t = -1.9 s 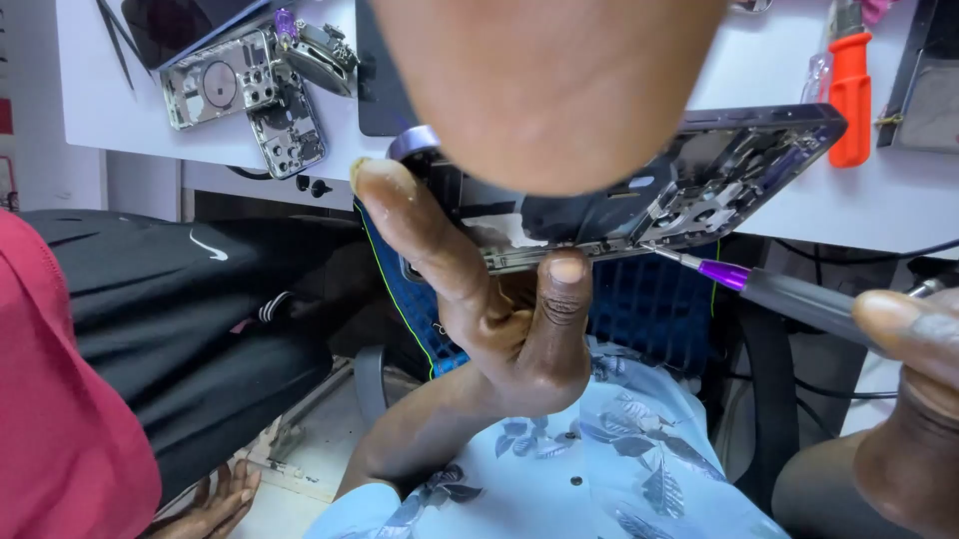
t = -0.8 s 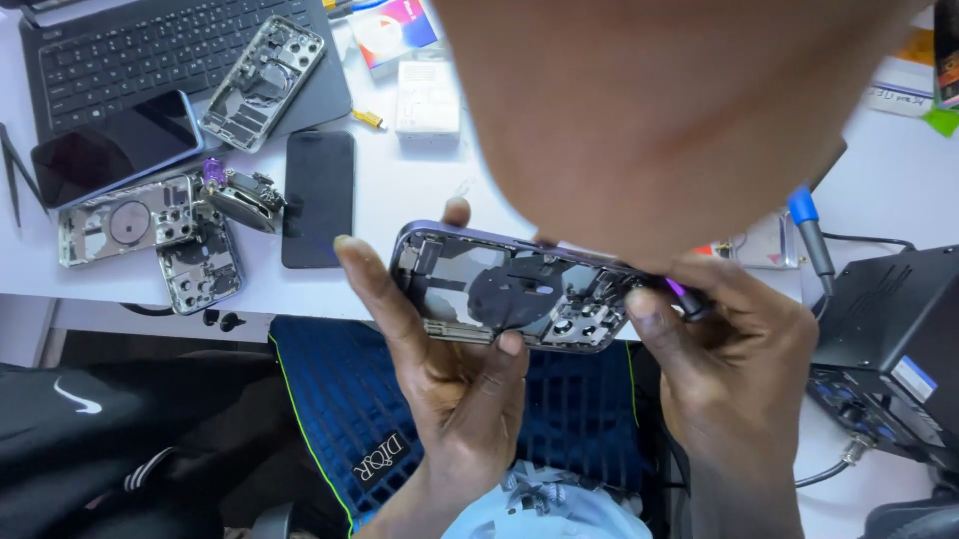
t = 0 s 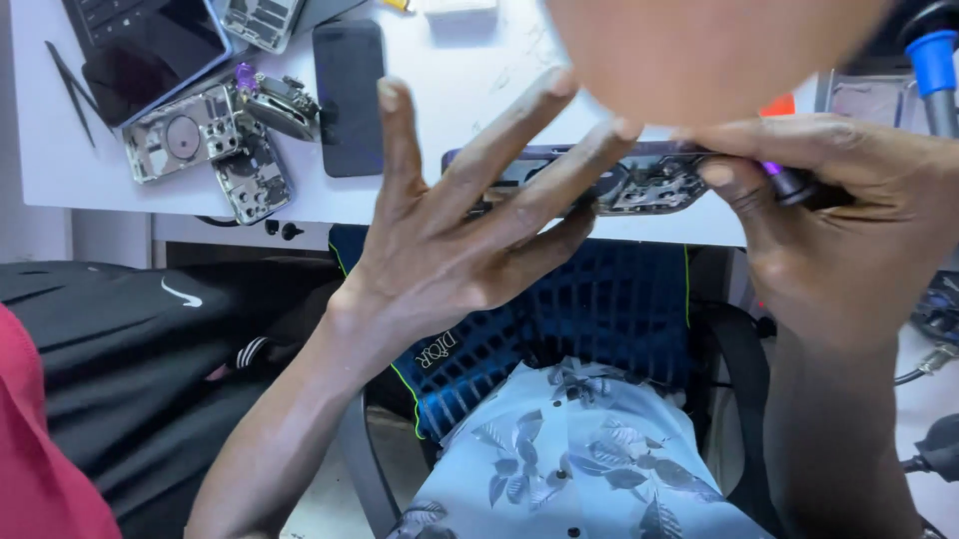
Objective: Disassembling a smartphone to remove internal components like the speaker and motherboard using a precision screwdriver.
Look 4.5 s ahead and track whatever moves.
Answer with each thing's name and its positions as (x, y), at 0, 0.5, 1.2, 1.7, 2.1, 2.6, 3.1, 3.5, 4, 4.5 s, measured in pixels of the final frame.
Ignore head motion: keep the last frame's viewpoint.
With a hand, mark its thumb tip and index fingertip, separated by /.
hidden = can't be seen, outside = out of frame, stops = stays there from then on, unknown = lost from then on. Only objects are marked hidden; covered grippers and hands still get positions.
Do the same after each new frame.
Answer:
purple phone housing: (577, 180) (552, 176) (550, 170) (534, 191) (573, 168) (601, 158) (595, 162) (597, 165) (580, 169) (585, 165)
grey and purple precision screwdriver: (776, 177) (771, 162) (762, 229) (703, 230) (693, 190) (671, 167) (655, 165) (649, 173) (628, 175) (629, 170)
left hand: (594, 177)/(613, 158) (576, 171)/(592, 125) (553, 188)/(602, 131) (555, 203)/(613, 134) (554, 198)/(589, 168) (601, 163)/(617, 152) (595, 165)/(612, 150) (594, 165)/(616, 146) (597, 163)/(597, 157) (590, 166)/(588, 168)
right hand: (721, 129)/(729, 155) (673, 136)/(684, 110) (824, 230)/(800, 204) (747, 233)/(711, 234) (733, 182)/(710, 194) (715, 159)/(682, 166) (702, 153)/(664, 160) (684, 153)/(678, 173) (682, 174)/(662, 185) (634, 170)/(672, 177)

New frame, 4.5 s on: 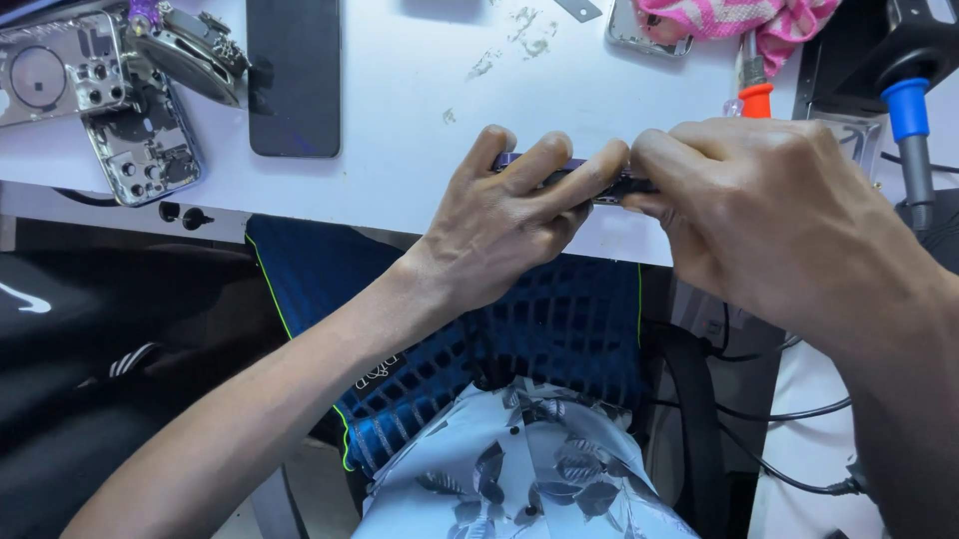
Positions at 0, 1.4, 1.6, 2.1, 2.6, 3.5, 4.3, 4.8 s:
grey and purple precision screwdriver: (635, 186) (634, 187) (630, 186) (621, 188) (633, 193) (622, 196) (651, 194) (663, 187)
right hand: (640, 186)/(685, 198) (642, 190)/(674, 191) (643, 192)/(666, 188) (624, 193)/(654, 185) (623, 222)/(632, 168) (630, 191)/(651, 172) (696, 179)/(677, 189) (703, 177)/(692, 174)

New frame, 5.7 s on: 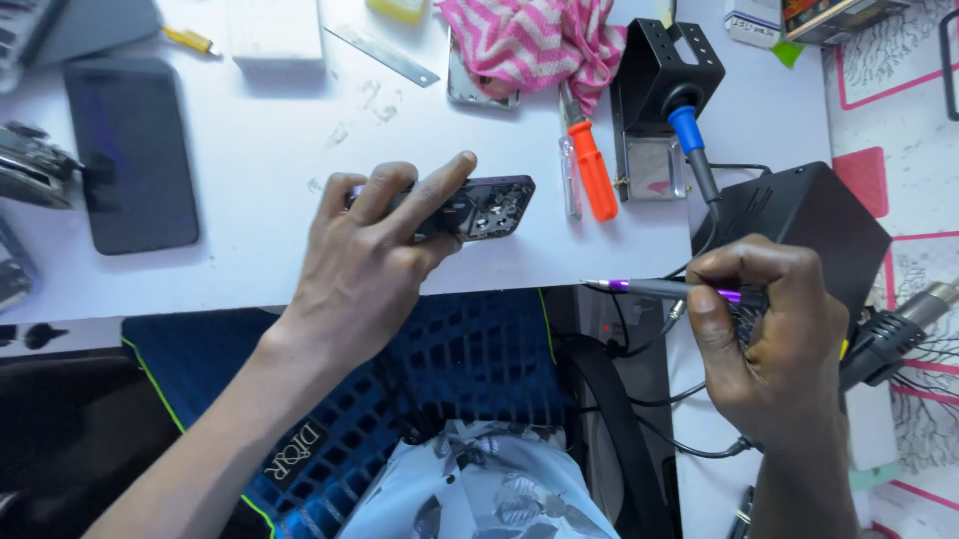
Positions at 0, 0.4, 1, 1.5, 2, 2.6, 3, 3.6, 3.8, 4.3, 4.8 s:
purple phone housing: (447, 208) (480, 187) (454, 180) (369, 219) stops
grey and purple precision screwdriver: (674, 289) (674, 384) (597, 424) (613, 299) (536, 209) (553, 194) (558, 198) (560, 199) (565, 200) (579, 203) (623, 294)
round speaker magnet with screws: (27, 168) (27, 168) (27, 168) (27, 168) (27, 168) (33, 151) (17, 151) outside outside outside (274, 267)
left hand: (447, 235)/(449, 238) (410, 240)/(459, 218) (419, 236)/(448, 183) (385, 266)/(350, 163) (78, 284)/outside (115, 168)/outside (107, 166)/outside (52, 90)/outside outside outside (325, 300)/(194, 212)
right hand: (702, 287)/(724, 264) (682, 388)/(694, 362) (616, 427)/(613, 407) (655, 321)/(639, 305) (542, 228)/(537, 223) (578, 209)/(563, 219) (582, 210)/(565, 217) (581, 216)/(569, 218) (593, 212)/(577, 208) (633, 219)/(605, 187) (613, 343)/(615, 347)

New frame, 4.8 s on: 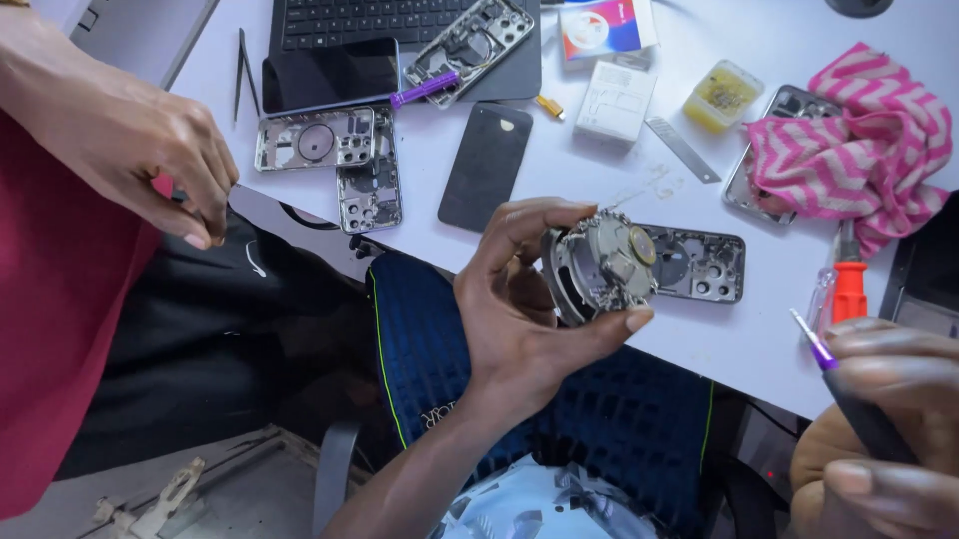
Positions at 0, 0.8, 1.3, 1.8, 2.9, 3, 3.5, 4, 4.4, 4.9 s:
grey and purple precision screwdriver: (866, 416) (733, 444) (754, 455) (770, 455) (785, 431) (796, 432) (802, 405) (812, 401) (825, 408) (780, 425)
round speaker magnet with screws: (599, 269) (588, 351) (580, 369) (583, 378) (597, 379) (606, 381) (626, 348) (638, 342) (625, 344) (613, 347)
left hand: (637, 305)/(579, 219) (636, 370)/(586, 303) (623, 379)/(574, 315) (623, 380)/(574, 324) (637, 374)/(592, 319) (640, 370)/(600, 324) (664, 353)/(630, 287) (661, 381)/(643, 283) (664, 382)/(632, 280) (649, 378)/(627, 280)
right hand: (837, 453)/(835, 459) (648, 404)/(657, 364) (635, 407)/(649, 364) (640, 411)/(648, 364) (648, 399)/(660, 359) (650, 389)/(664, 362) (676, 367)/(685, 347) (682, 341)/(701, 324) (691, 343)/(706, 324) (660, 363)/(656, 341)

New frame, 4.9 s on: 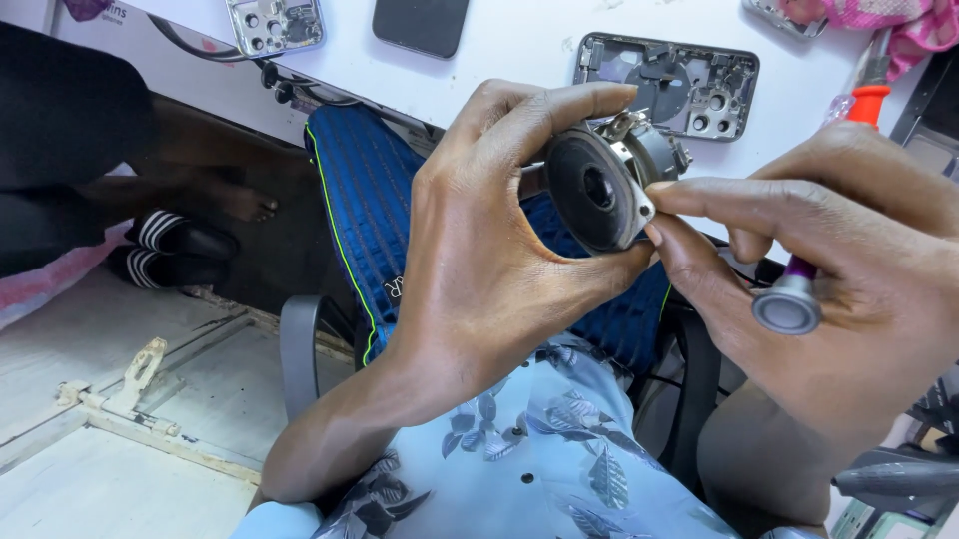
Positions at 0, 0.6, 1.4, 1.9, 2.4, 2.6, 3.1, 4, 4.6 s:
grey and purple precision screwdriver: (797, 273) (888, 187) (868, 205) (924, 256) (944, 255) (919, 256) (879, 305) outside outside
round speaker magnet with screws: (611, 180) (574, 141) (559, 114) outside outside outside stops
tiny screw: hidden (823, 185) (838, 205) (837, 250) (833, 244) (788, 209) (741, 226) (712, 249) (590, 237)
left hand: (645, 225)/(633, 90) (649, 192)/(598, 49) (634, 159)/(593, 9) outside unknown
right hand: (659, 208)/(657, 179) (824, 197)/(816, 178) (853, 208)/(815, 207) (853, 256)/(834, 239) (850, 249)/(842, 234) (805, 222)/(794, 213) (761, 236)/(773, 226) outside outside

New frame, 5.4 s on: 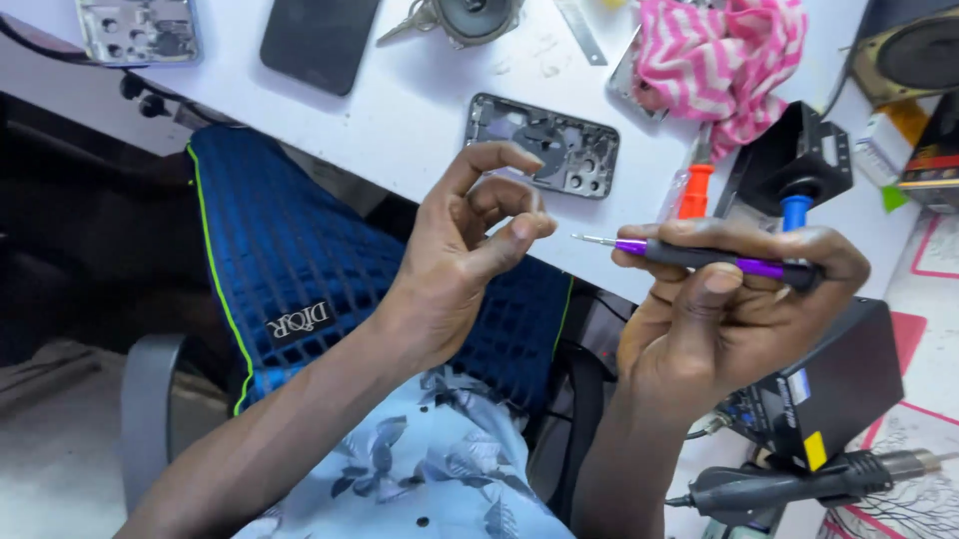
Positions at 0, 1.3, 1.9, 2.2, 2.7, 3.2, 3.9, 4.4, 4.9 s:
purple phone housing: (542, 145) (542, 145) (542, 145) (547, 145) (546, 139) (570, 147) (573, 208) (556, 210) (565, 164)
grey and purple precision screwdriver: (697, 259) (670, 251) (703, 257) (715, 254) (728, 202) (763, 254) (691, 245) (660, 292) (688, 277)
tiny screw: (539, 222) (573, 226) (623, 228) (639, 235) hidden hidden hidden hidden hidden
left hand: (542, 220)/(533, 168) (579, 220)/(559, 178) (541, 152)/(534, 94) (543, 192)/(526, 71) (536, 171)/(557, 61) (573, 116)/(514, 143) (499, 165)/(583, 159) (530, 275)/(459, 124) (535, 214)/(511, 100)
right hand: (729, 255)/(788, 233) (701, 247)/(735, 245) (724, 248)/(747, 254) (746, 248)/(783, 243) (712, 189)/(727, 153) (755, 236)/(776, 202) (691, 215)/(645, 211) (634, 258)/(654, 212) (685, 240)/(675, 209)

